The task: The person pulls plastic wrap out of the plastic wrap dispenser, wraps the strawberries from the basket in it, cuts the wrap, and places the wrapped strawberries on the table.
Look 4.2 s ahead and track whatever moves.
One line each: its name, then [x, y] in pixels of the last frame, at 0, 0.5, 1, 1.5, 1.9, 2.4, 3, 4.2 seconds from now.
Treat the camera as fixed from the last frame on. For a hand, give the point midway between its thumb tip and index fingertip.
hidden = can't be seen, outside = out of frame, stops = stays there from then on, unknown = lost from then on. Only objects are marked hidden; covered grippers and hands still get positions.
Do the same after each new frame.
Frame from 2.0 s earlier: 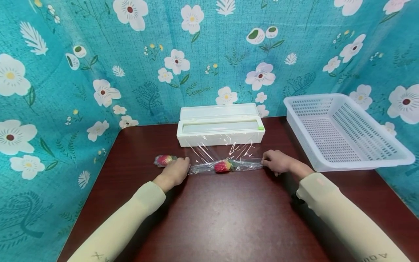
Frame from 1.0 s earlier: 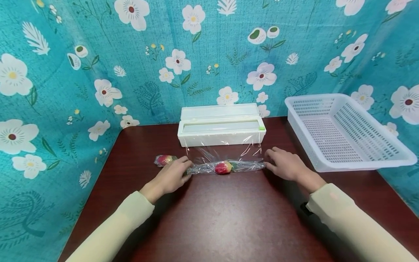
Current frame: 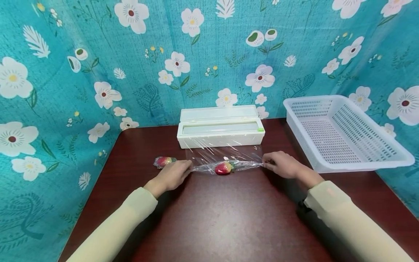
red strawberry with green leaves: [224, 169] [224, 164] [222, 160] [222, 156] [222, 157] [224, 158] [223, 152] [220, 154]
sheet of clear plastic wrap: [226, 162] [226, 159] [224, 156] [225, 153] [225, 154] [226, 155] [225, 151] [222, 152]
left hand: [193, 172] [191, 164] [189, 157] [190, 153] [195, 158] [194, 160] [191, 160] [190, 156]
right hand: [267, 166] [268, 162] [267, 160] [265, 154] [265, 154] [267, 155] [266, 151] [263, 152]

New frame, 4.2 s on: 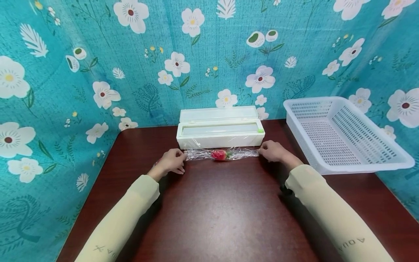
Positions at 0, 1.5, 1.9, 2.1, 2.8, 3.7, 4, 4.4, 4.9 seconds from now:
sheet of clear plastic wrap: [223, 153] [223, 155] [223, 153] [223, 153] [223, 154] [236, 154] stops
left hand: [189, 157] [191, 160] [192, 159] [193, 161] [190, 161] [212, 154] [217, 153] [238, 145] [269, 134]
right hand: [263, 153] [259, 158] [260, 157] [260, 156] [263, 153] [260, 127] [259, 129] [259, 131] [260, 135]

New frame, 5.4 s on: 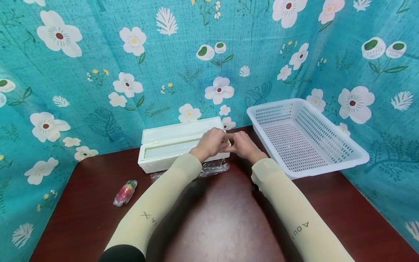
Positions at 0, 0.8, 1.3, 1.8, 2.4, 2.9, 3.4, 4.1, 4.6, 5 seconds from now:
sheet of clear plastic wrap: [210, 169] [210, 169] [210, 169] [210, 169] [210, 169] [210, 169] [210, 169] [210, 169] [187, 171] [188, 171]
green slide cutter: [226, 141] [224, 144] [220, 145] [200, 148] [183, 151] [156, 155] [140, 158] stops
left hand: [231, 144] [228, 145] [223, 146] [204, 149] [186, 152] [159, 157] [144, 158] [151, 172] [159, 181] [160, 181]
right hand: [225, 147] [223, 145] [224, 143] [225, 142] [224, 141] [225, 141] [224, 141] [225, 138] [223, 166] [228, 171]

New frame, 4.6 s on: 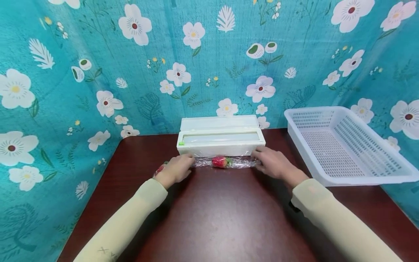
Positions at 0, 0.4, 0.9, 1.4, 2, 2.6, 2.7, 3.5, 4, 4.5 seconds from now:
red strawberry with green leaves: [220, 162] [220, 162] [220, 163] [221, 164] [221, 174] [222, 171] stops
left hand: [196, 168] [196, 167] [195, 168] [195, 168] [193, 177] [193, 168] [193, 166] [198, 167] [206, 173] [204, 173]
right hand: [257, 162] [261, 168] [261, 169] [262, 169] [265, 176] [265, 170] [265, 168] [259, 160] [251, 163] [253, 170]

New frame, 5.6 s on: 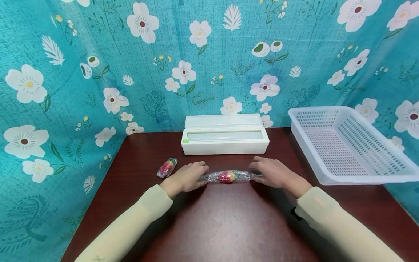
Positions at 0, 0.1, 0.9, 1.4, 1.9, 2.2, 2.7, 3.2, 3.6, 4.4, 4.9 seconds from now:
left hand: [211, 179] [213, 179] [213, 180] [213, 177] [219, 180] [220, 178] [221, 174] [219, 174] [221, 171] [227, 174] [226, 180]
right hand: [255, 176] [249, 175] [242, 178] [240, 173] [238, 174] [239, 174] [240, 176] [239, 178] [239, 179] [234, 179] [236, 183]

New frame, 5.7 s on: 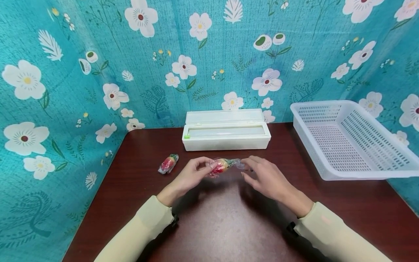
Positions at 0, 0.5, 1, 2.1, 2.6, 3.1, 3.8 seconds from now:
red strawberry with green leaves: [220, 167] [223, 171] [229, 175] [231, 177] [230, 177] [229, 178] [229, 180]
sheet of clear plastic wrap: [225, 166] [226, 171] [230, 175] [232, 177] [231, 177] [229, 178] [229, 180]
left hand: [220, 165] [224, 170] [229, 173] [231, 174] [230, 177] [226, 179] [226, 179]
right hand: [246, 169] [240, 173] [238, 178] [236, 177] [236, 176] [235, 179] [235, 183]

